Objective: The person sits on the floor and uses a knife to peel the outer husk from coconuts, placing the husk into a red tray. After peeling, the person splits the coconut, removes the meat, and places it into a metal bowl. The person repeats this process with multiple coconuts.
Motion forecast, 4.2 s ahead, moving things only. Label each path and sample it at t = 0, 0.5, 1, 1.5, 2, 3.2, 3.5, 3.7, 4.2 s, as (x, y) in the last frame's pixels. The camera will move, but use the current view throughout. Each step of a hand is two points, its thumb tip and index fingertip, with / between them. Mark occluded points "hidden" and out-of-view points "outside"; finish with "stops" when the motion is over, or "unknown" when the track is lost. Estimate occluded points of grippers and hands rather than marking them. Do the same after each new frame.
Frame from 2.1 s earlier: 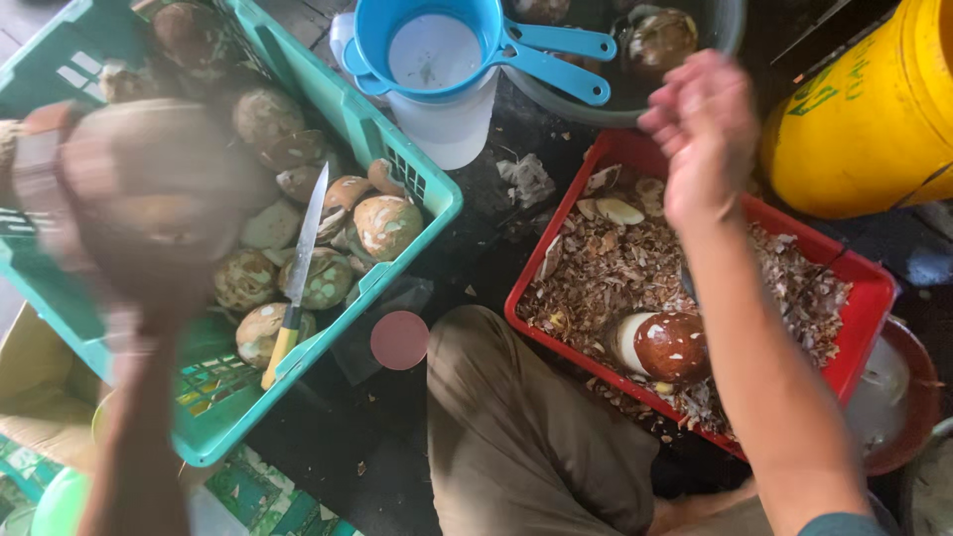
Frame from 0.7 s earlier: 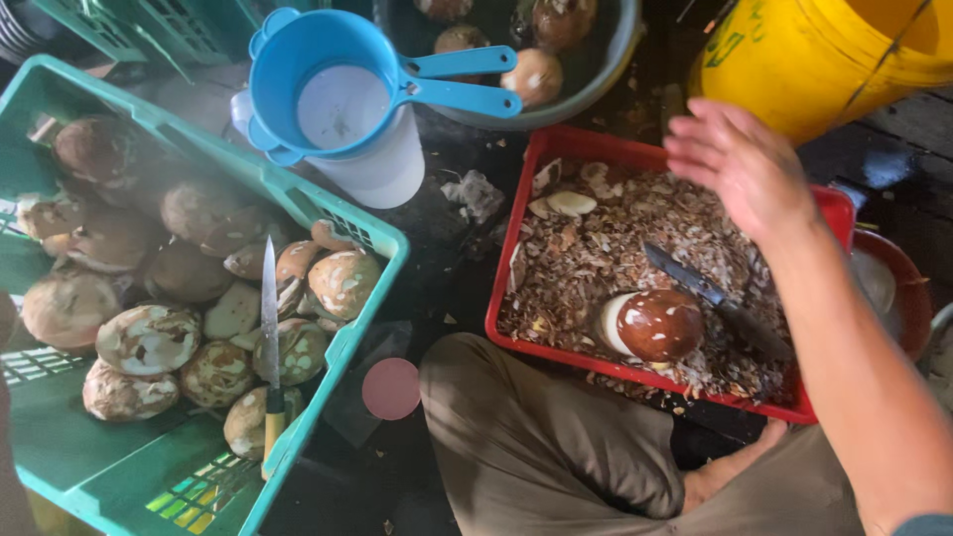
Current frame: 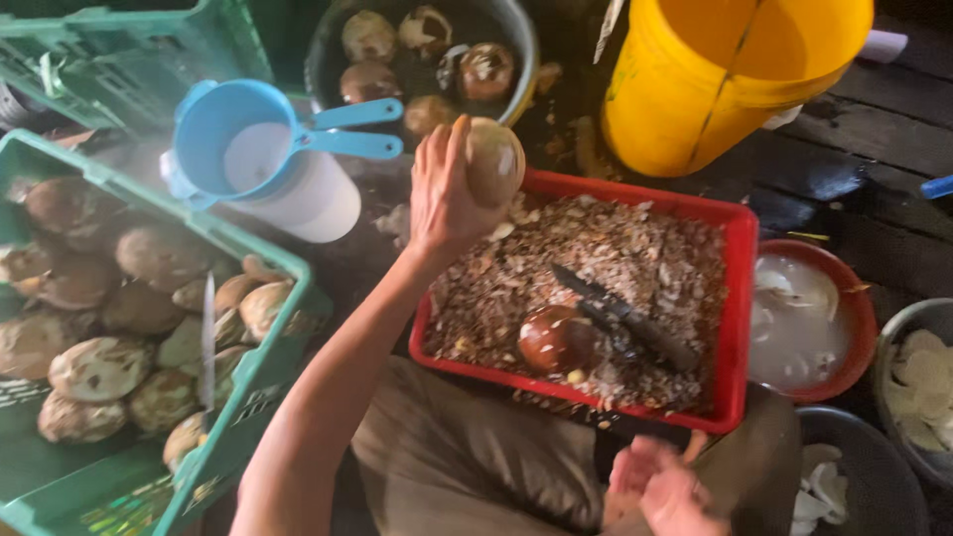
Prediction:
pale tan round coconut: (490, 161) (459, 109) stops
glossy brown shelled coconut: (555, 339) (555, 339) (565, 322) (549, 327) (552, 323) (553, 315) (555, 320) stops
large wooden-handled knife: (625, 316) (625, 316) (625, 316) (614, 297) (646, 246) (675, 245) stops
small dark peeling knife: (609, 329) (609, 329) (609, 329) (609, 329) (609, 329) (642, 305) (637, 294) (616, 294) (577, 298)
left hand: (503, 196)/(458, 112) (578, 283)/(552, 198) (583, 354)/(571, 286) (571, 358)/(552, 289) (574, 380)/(524, 282) (583, 358)/(545, 284) (585, 362)/(548, 281) (592, 362)/(559, 280) (600, 346)/(564, 291)
right hand: (697, 489)/(641, 443) (671, 401)/(645, 384) (654, 353)/(649, 339) (644, 326)/(657, 303) (670, 286)/(679, 265) (644, 318)/(639, 303) (647, 307)/(635, 295) (623, 312)/(613, 298) (580, 310)/(579, 306)

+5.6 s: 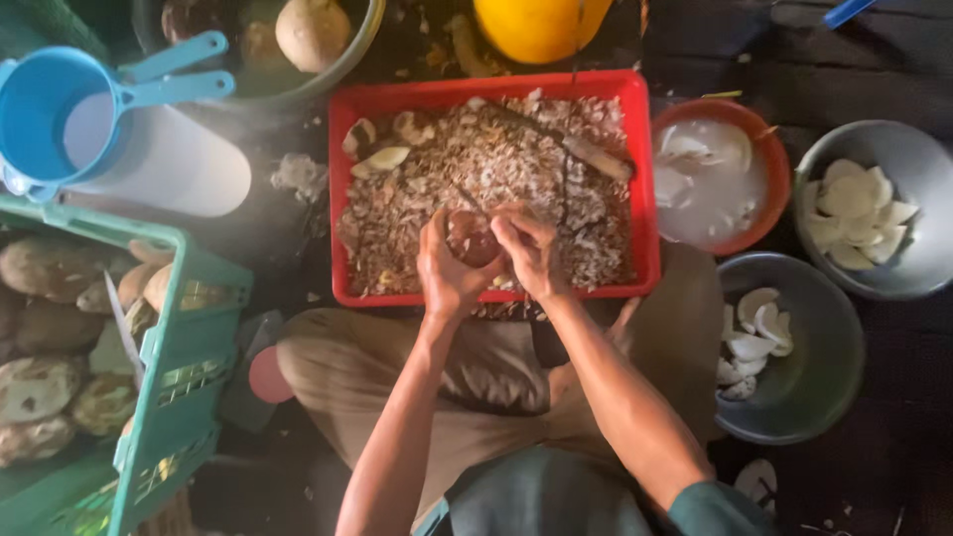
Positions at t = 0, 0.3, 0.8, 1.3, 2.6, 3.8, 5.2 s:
small dark peeling knife: (475, 205) (485, 213) (474, 216) (433, 210) (473, 205) (471, 200) hidden
left hand: (508, 251)/(450, 204) (503, 257)/(454, 203) (489, 259)/(444, 215) (495, 255)/(456, 233) (492, 266)/(455, 211) (512, 257)/(470, 205) (504, 264)/(463, 202)
right hand: (499, 219)/(497, 211) (493, 223)/(490, 216) (481, 233)/(478, 230) (450, 232)/(450, 225) (487, 215)/(482, 214) (489, 217)/(487, 212) (482, 231)/(483, 229)

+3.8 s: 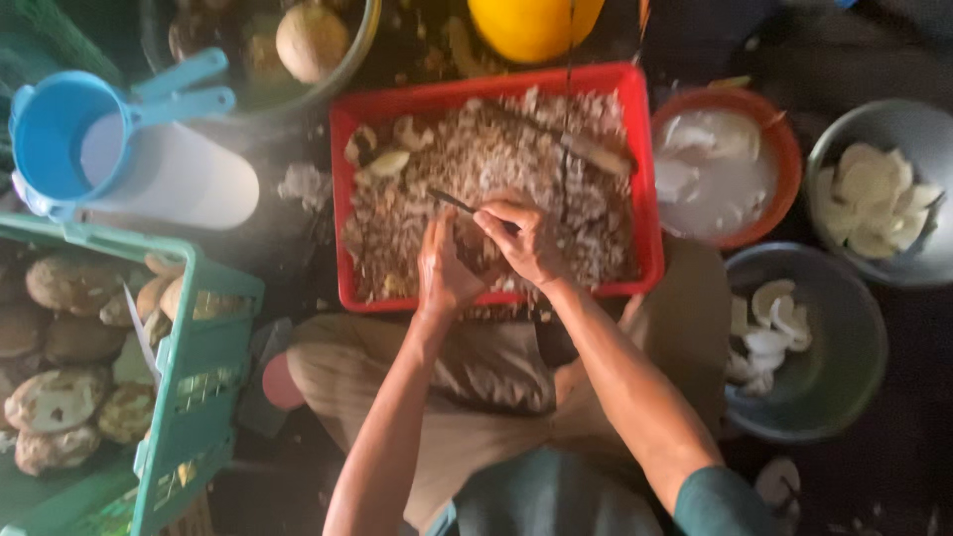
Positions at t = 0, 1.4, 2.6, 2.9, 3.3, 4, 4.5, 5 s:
small dark peeling knife: (460, 205) hidden (457, 224) (485, 205) (430, 239) (466, 208) (480, 217) (494, 225)
left hand: (506, 260)/(461, 211) (498, 267)/(455, 208) (495, 260)/(442, 206) (488, 274)/(414, 203) (502, 261)/(456, 210) (503, 264)/(455, 210) (497, 272)/(459, 220) (501, 263)/(426, 220)
right hand: (480, 221)/(478, 217) (474, 236)/(475, 234) (473, 232)/(468, 224) (505, 219)/(501, 219) (462, 240)/(462, 230) (481, 223)/(478, 222) (468, 238)/(467, 234) (502, 226)/(498, 225)

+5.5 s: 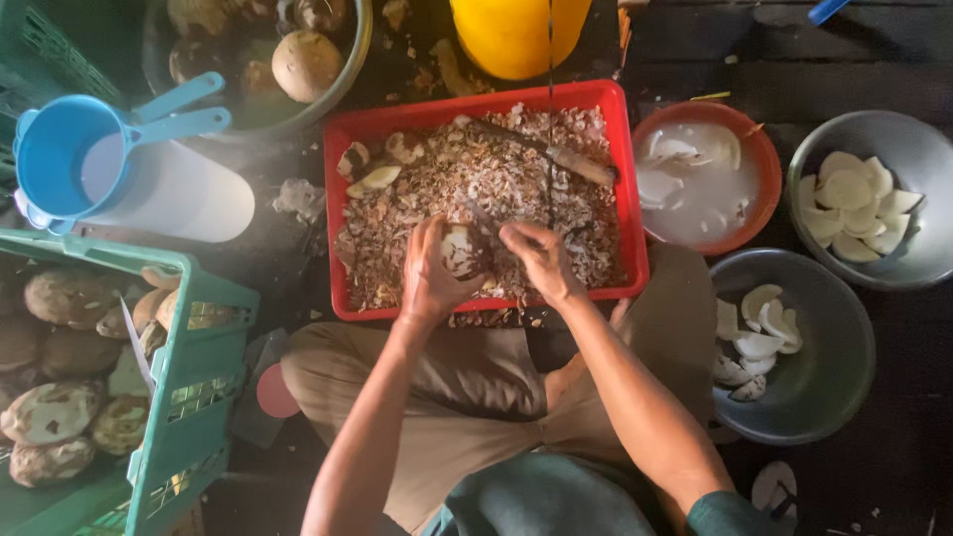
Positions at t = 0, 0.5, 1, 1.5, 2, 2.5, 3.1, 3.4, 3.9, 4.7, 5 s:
small dark peeling knife: (490, 228) (427, 241) (438, 232) (424, 231) (469, 203) (448, 204) (450, 220) (451, 232) (459, 235) (476, 205) (488, 214)
left hand: (487, 275)/(440, 215) (485, 265)/(446, 228) (487, 261)/(437, 216) (487, 270)/(442, 219) (493, 258)/(423, 214) (493, 265)/(450, 223) (489, 258)/(446, 221) (484, 264)/(438, 216) (485, 252)/(437, 221) (478, 254)/(438, 222) (488, 282)/(451, 212)
right hand: (503, 236)/(497, 237) (457, 235)/(453, 228) (472, 238)/(468, 230) (452, 232)/(452, 228) (486, 219)/(482, 218) (466, 227)/(463, 226) (475, 235)/(470, 231) (479, 238)/(477, 229) (477, 234)/(475, 229) (491, 227)/(488, 219) (503, 233)/(497, 224)

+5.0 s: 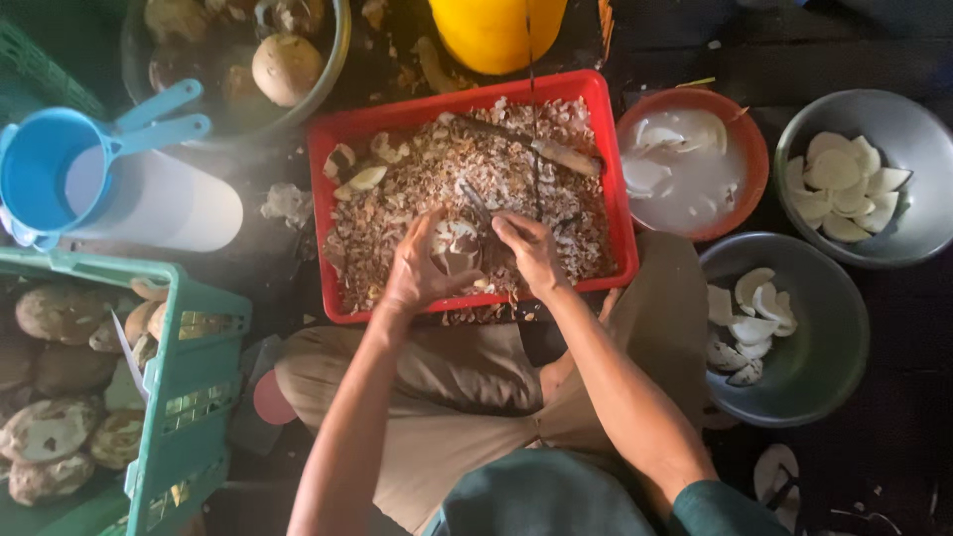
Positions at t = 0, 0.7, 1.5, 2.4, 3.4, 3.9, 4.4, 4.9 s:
small dark peeling knife: (479, 205) (443, 215) (416, 227) (422, 223) (441, 225) (437, 235) (464, 197) (436, 208)
left hand: (481, 273)/(441, 204) (474, 243)/(443, 218) (468, 243)/(440, 218) (481, 252)/(434, 202) (483, 256)/(437, 198) (477, 247)/(431, 208) (488, 258)/(442, 218) (491, 261)/(442, 215)
right hand: (494, 224)/(489, 216) (461, 228)/(457, 225) (450, 230)/(450, 226) (462, 227)/(460, 224) (467, 228)/(464, 219) (465, 233)/(463, 223) (486, 210)/(482, 208) (453, 227)/(450, 221)

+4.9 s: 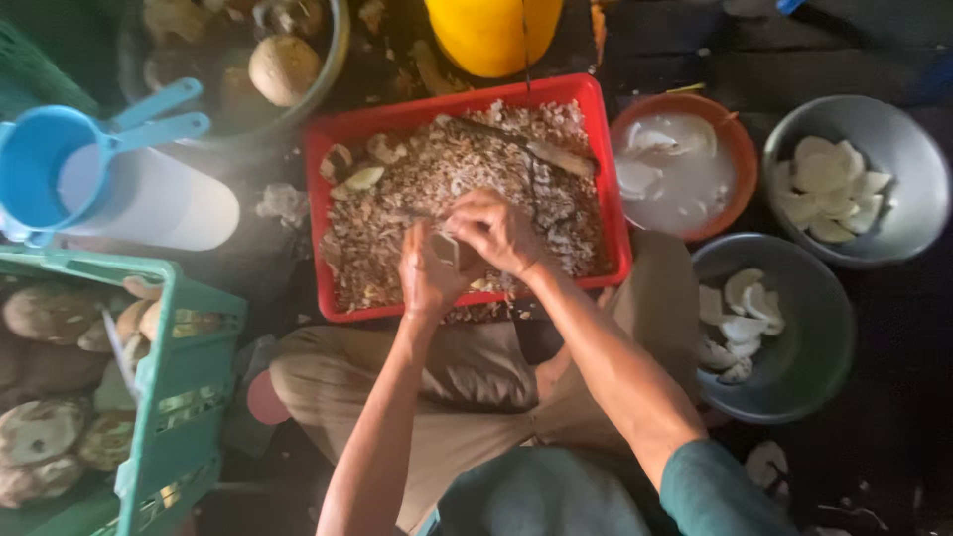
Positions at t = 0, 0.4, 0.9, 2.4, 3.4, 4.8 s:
small dark peeling knife: (429, 217) (421, 227) (444, 226) (426, 227) (447, 215) (476, 229)
left hand: (484, 269)/(435, 224) (472, 254)/(435, 222) (473, 277)/(437, 226) (480, 263)/(429, 221) (473, 281)/(430, 222) (464, 293)/(437, 222)
right hand: (446, 236)/(444, 229) (457, 242)/(454, 238) (456, 235)/(456, 235) (444, 246)/(442, 244) (454, 234)/(451, 229) (492, 241)/(487, 243)

